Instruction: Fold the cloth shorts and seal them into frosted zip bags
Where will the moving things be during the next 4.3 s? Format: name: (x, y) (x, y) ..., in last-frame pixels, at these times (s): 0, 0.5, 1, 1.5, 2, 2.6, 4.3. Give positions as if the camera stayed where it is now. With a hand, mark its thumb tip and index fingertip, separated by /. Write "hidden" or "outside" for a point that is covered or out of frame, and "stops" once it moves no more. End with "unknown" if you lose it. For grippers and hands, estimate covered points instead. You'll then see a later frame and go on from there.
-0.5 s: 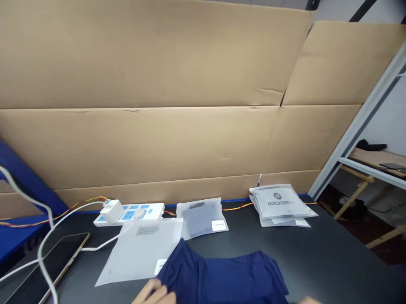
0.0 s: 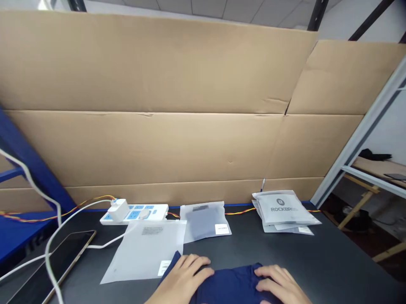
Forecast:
navy blue cloth shorts: (225, 285) (230, 287) (220, 261) (224, 247) (224, 247) (222, 262) (215, 277)
left hand: outside/(217, 274) (205, 276)/(206, 280) (197, 253)/(200, 247) (195, 223)/(197, 230) (195, 223)/(197, 230) (203, 235)/(202, 241) unknown

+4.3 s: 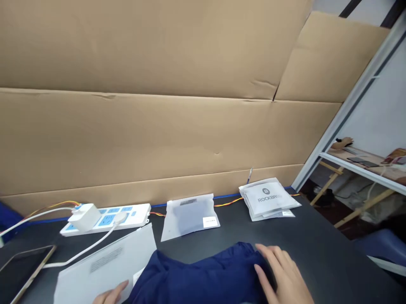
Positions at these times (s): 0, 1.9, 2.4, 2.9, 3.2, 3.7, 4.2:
navy blue cloth shorts: (203, 279) (212, 262) (220, 267) (235, 248) (238, 239) (237, 242) (214, 250)
frosted zip bag: (108, 270) (108, 270) (118, 265) (182, 278) (195, 274) (204, 282) hidden

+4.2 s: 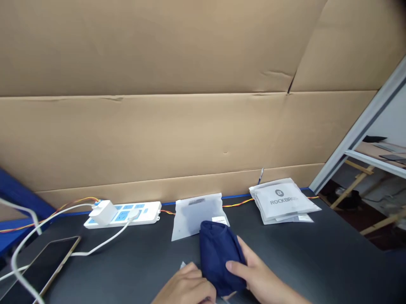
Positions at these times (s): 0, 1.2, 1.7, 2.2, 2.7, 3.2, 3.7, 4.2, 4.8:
navy blue cloth shorts: (221, 256) (218, 290) (218, 303) (220, 298) (222, 295) (216, 303) (221, 292) (225, 282) (213, 253)
frosted zip bag: hidden hidden hidden outside outside (215, 299) (206, 300) (222, 273) (211, 248)
right hand: (228, 265)/(222, 236) outside/(221, 297) outside unknown

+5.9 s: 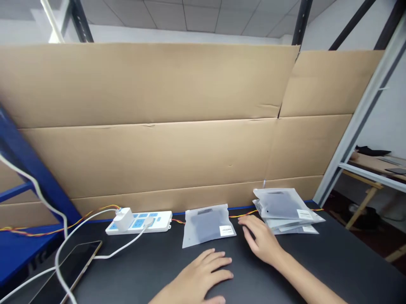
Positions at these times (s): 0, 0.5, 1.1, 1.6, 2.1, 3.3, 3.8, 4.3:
frosted zip bag: (207, 225) (207, 225) (208, 223) (221, 247) (217, 290) (202, 266) (211, 276) (219, 285)
navy blue cloth shorts: (207, 226) (207, 226) (208, 225) (221, 247) (217, 295) (202, 272) (211, 282) hidden
left hand: outside/(235, 278) (226, 264)/(235, 260) (218, 258)/(228, 251) (214, 259)/(214, 264) (207, 259)/(207, 263) (188, 228)/(186, 238) (200, 234)/(202, 242) (207, 245)/(208, 255)
right hand: (247, 229)/(239, 224) (239, 226)/(233, 227) (239, 227)/(232, 228) (245, 218)/(237, 216) (223, 269)/(220, 270) (232, 252)/(240, 260) (224, 272)/(216, 259) unknown

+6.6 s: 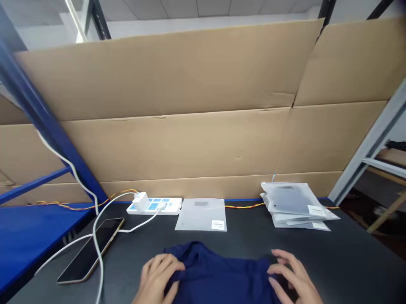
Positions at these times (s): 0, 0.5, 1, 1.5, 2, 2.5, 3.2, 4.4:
navy blue cloth shorts: (219, 277) (223, 275) (228, 274) (221, 250) stops

